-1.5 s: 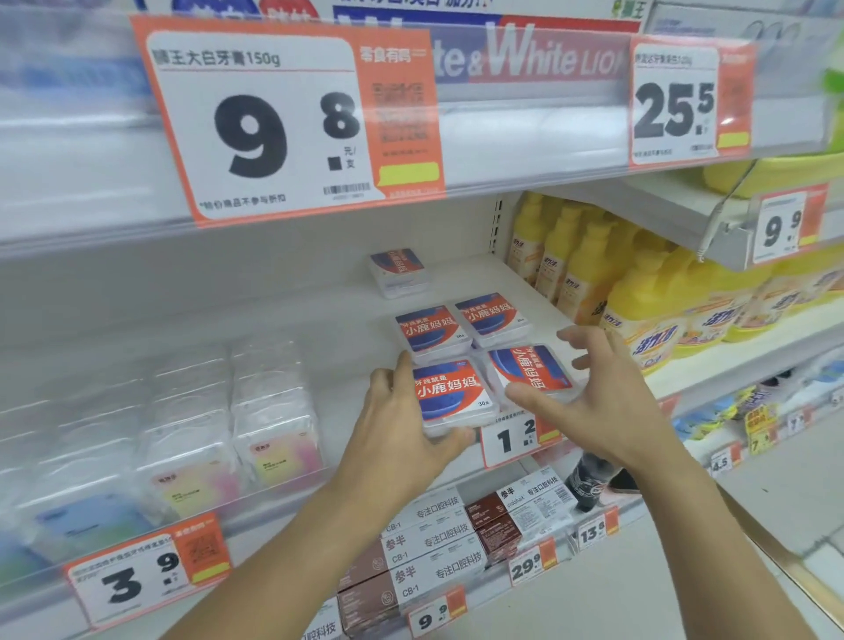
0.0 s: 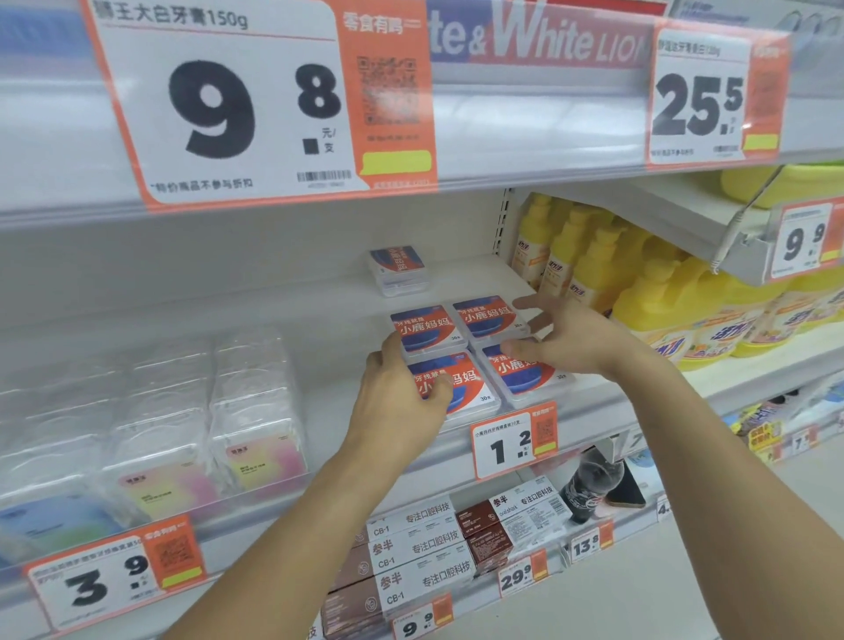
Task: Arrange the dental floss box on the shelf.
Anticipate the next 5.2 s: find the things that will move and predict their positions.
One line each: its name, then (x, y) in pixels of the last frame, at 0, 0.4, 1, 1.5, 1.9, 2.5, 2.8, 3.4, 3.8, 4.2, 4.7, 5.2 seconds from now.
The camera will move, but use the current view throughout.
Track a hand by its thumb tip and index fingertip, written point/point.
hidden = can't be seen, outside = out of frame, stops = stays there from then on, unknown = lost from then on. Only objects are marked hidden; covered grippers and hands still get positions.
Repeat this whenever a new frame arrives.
red and blue dental floss box: (397, 260) (397, 260) (397, 260) (390, 260) (449, 229) (553, 298) (555, 305) (540, 351) (535, 361) stops
red and blue dental floss box: (402, 281) (402, 281) (402, 281) (399, 286) (459, 280) (426, 349) (429, 329) (461, 376) stops
left hand: (446, 372)/(416, 332) (448, 369)/(419, 330) (450, 368)/(427, 328) (445, 372)/(412, 332) (441, 324)/(370, 265) (426, 334)/(417, 301) (412, 314)/(386, 299) (484, 411)/(445, 344) (486, 410)/(442, 358) (476, 404)/(439, 343) (485, 405)/(435, 347) (481, 407)/(431, 349)
right hand: (502, 343)/(510, 302) (496, 348)/(493, 311) (480, 302)/(491, 272) (366, 273)/(399, 265) (449, 247)/(445, 217) (564, 297)/(556, 271) (566, 287)/(581, 262) (528, 348)/(535, 322) (514, 406)/(530, 323) (522, 399)/(533, 321) (527, 401)/(529, 322) (525, 405)/(527, 324)

